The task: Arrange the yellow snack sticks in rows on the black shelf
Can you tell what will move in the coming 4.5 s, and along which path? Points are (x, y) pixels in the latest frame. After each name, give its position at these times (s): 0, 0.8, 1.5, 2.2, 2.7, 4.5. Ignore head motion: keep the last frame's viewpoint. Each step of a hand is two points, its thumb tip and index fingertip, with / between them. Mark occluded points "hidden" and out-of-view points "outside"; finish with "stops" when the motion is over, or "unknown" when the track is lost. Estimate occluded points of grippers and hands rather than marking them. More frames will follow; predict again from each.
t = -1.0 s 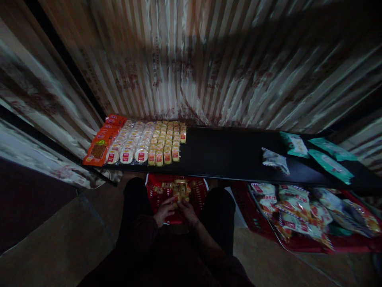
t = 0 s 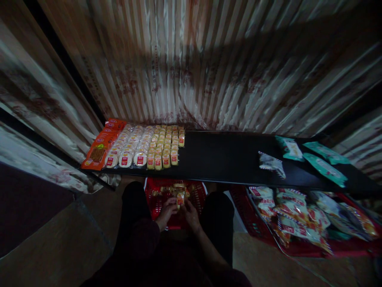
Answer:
yellow snack packet with red label: (180, 200) (187, 193) (189, 176) (189, 163) (187, 157) (186, 146)
left hand: (178, 204)/(178, 200) (184, 199)/(185, 195) (186, 187)/(188, 178) (186, 175)/(188, 166) (189, 167)/(188, 162) (194, 154)/(192, 148)

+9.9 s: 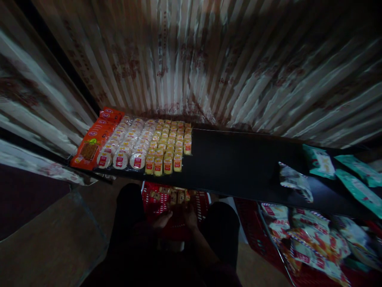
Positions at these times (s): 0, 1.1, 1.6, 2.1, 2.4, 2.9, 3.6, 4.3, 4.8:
yellow snack packet with red label: hidden (172, 200) (172, 206) (172, 213) (171, 215) (169, 219) (168, 216) (172, 212) (172, 214)
right hand: (183, 203)/(182, 201) (177, 215)/(173, 210) unknown

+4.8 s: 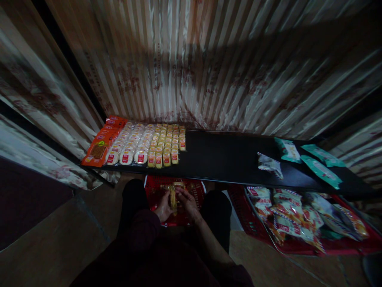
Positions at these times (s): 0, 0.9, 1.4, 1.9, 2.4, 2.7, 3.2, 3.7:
yellow snack packet with red label: (173, 199) (178, 189) (181, 186) (185, 179) (188, 165) (188, 160) (187, 156) (185, 151)
left hand: (170, 189)/(177, 193) (176, 180)/(183, 185) (179, 177)/(184, 183) (183, 171)/(186, 175) (188, 172)/(186, 167) (190, 170)/(187, 162) (191, 164)/(187, 158) (190, 162)/(187, 156)
right hand: (178, 193)/(177, 189) (183, 187)/(181, 183) (185, 185)/(185, 182) (188, 180)/(188, 176) (191, 168)/(196, 163) (190, 165)/(192, 160) (188, 159)/(188, 157) (187, 155)/(187, 152)

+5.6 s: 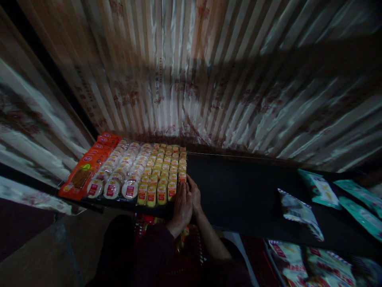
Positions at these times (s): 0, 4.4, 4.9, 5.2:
right hand: (187, 184)/(185, 176) (179, 249)/(177, 255) (182, 243)/(179, 254) (182, 243)/(179, 252)

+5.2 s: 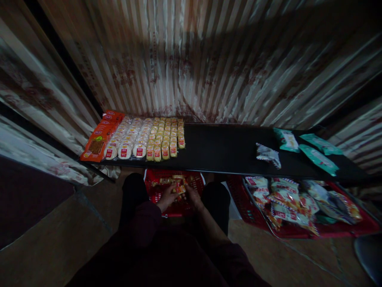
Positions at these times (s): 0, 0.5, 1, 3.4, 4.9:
yellow snack packet with red label: (179, 190) (181, 189) (183, 189) (177, 190) (187, 186)

